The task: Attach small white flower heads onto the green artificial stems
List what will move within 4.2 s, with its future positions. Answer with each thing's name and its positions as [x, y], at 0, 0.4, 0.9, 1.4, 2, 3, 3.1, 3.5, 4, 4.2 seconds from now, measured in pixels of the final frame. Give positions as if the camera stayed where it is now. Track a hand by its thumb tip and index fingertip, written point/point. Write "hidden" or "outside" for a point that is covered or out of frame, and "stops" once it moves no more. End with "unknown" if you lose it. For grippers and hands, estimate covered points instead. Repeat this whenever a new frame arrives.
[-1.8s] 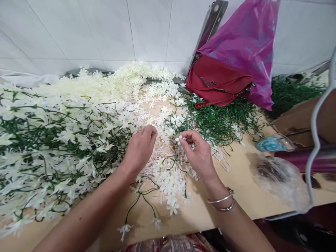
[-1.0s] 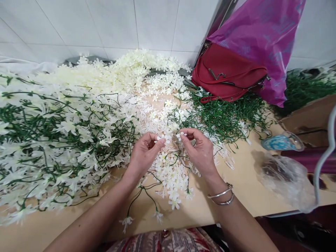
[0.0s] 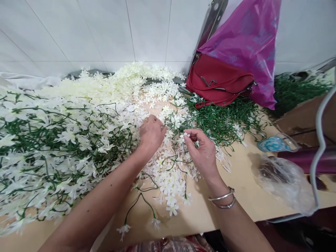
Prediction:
small white flower head: [185, 135] [184, 136] [184, 137] [183, 140] [182, 144] [180, 143] [176, 140] [171, 143] [171, 146] [166, 140]
green branched artificial stem: hidden hidden hidden [164, 144] [153, 139] [156, 141] [157, 141] [156, 142] [155, 143] [152, 143]
left hand: [165, 126]/[163, 127] [157, 121]/[160, 122] [162, 125]/[163, 127] [178, 146]/[181, 144] [154, 141]/[153, 143] [168, 147]/[169, 149] [167, 142]/[166, 144] [171, 145]/[170, 145] [170, 145]/[171, 145] [167, 143]/[163, 138]
right hand: [186, 136]/[184, 133] [187, 136]/[184, 134] [185, 137]/[183, 133] [169, 148]/[168, 149] [179, 142]/[181, 141] [180, 141]/[182, 140] [179, 140]/[182, 140] [171, 144]/[174, 142] [173, 144]/[173, 145] [175, 143]/[178, 144]

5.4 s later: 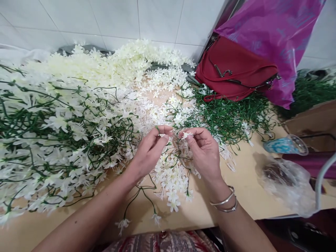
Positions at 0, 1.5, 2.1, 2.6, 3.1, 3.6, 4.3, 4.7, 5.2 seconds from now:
small white flower head: [185, 136] [178, 143] [177, 144] [177, 143] [162, 124] [149, 136] [143, 136] [141, 136] [150, 145]
green branched artificial stem: [159, 132] hidden hidden hidden [158, 132] [156, 138] [151, 138] [150, 139] [160, 142]
left hand: [167, 136]/[172, 132] [167, 147]/[168, 153] [171, 148]/[168, 155] [171, 144]/[170, 152] [165, 133]/[166, 138] [168, 137]/[170, 131] [163, 132]/[163, 134] [165, 133]/[163, 132] [170, 139]/[170, 138]
right hand: [185, 134]/[187, 135] [177, 145]/[181, 146] [175, 144]/[180, 147] [175, 143]/[178, 144] [189, 134]/[190, 135] [189, 135]/[186, 135] [176, 140]/[173, 142] [181, 137]/[183, 138] [174, 141]/[180, 139]

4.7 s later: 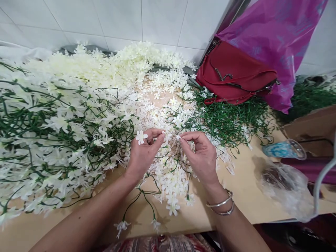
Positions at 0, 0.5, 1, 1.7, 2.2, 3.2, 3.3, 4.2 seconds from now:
small white flower head: [141, 137] [150, 147] [149, 150] [151, 146] [156, 135] hidden hidden hidden
green branched artificial stem: [151, 140] [160, 144] [161, 144] [164, 144] [167, 137] [163, 153] stops
small white flower head: [178, 138] [174, 140] [177, 137] [179, 139] [189, 136] [181, 145] [180, 144] [178, 142]
left hand: [165, 135]/[163, 134] [170, 141]/[171, 140] [173, 142]/[174, 139] [175, 142]/[175, 141] [165, 137]/[170, 134] [176, 145]/[176, 146] [176, 145]/[175, 147] [176, 142]/[175, 146]
right hand: [182, 139]/[183, 140] [174, 143]/[180, 141] [177, 142]/[184, 136] [181, 137]/[182, 140] [188, 135]/[190, 137] [181, 142]/[182, 143] [179, 142]/[182, 143] [179, 139]/[178, 137]

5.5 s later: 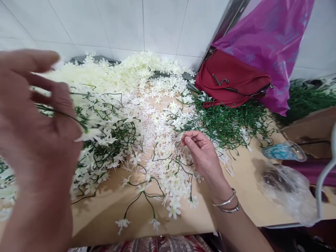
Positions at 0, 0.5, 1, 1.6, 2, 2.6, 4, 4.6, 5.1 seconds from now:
small white flower head: hidden hidden [166, 151] [164, 140] [164, 141] [162, 142] [157, 139] [164, 146] [164, 142]
right hand: [185, 137]/[185, 136] [163, 160]/[161, 158] [169, 152]/[169, 153] [169, 143]/[169, 140] [167, 140]/[171, 139] [162, 144]/[168, 145] [168, 142]/[167, 143] [164, 149]/[168, 155] [167, 144]/[170, 146]

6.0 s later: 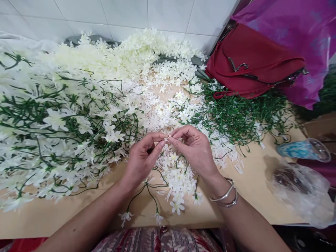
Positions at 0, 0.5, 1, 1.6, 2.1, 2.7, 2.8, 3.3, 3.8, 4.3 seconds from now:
small white flower head: [167, 139] [168, 138] [180, 131] [183, 127] [179, 133] [171, 140] [170, 141] stops
left hand: [165, 142]/[167, 139] [164, 144]/[165, 143] [158, 137]/[163, 129] [163, 148]/[165, 141] [163, 142]/[165, 141] [166, 145]/[167, 146] [165, 145]/[165, 147] [164, 143]/[163, 146] [165, 143]/[165, 144] [166, 143]/[165, 147]
right hand: [170, 139]/[175, 140] [171, 140]/[173, 138] [179, 132]/[189, 132] [181, 130]/[192, 130] [177, 136]/[185, 134] [170, 141]/[179, 139] [169, 141]/[179, 140] [167, 141]/[176, 142] [170, 142]/[170, 137] [168, 142]/[172, 144]

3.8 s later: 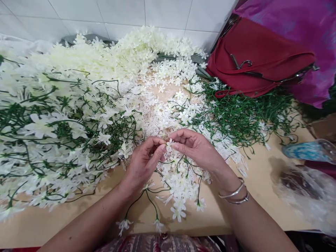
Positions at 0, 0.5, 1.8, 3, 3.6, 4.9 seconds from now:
green branched artificial stem: [163, 143] [162, 146] [160, 152] [153, 145] [153, 142] [158, 144]
left hand: [165, 146]/[165, 147] [165, 147]/[165, 151] [167, 152]/[167, 151] [162, 143]/[162, 144] [160, 140]/[160, 141] [164, 144]/[165, 140]
right hand: [170, 145]/[170, 140] [167, 146]/[172, 147] [176, 144]/[175, 145] [188, 131]/[183, 134] [180, 135]/[178, 139] [170, 139]/[169, 144]

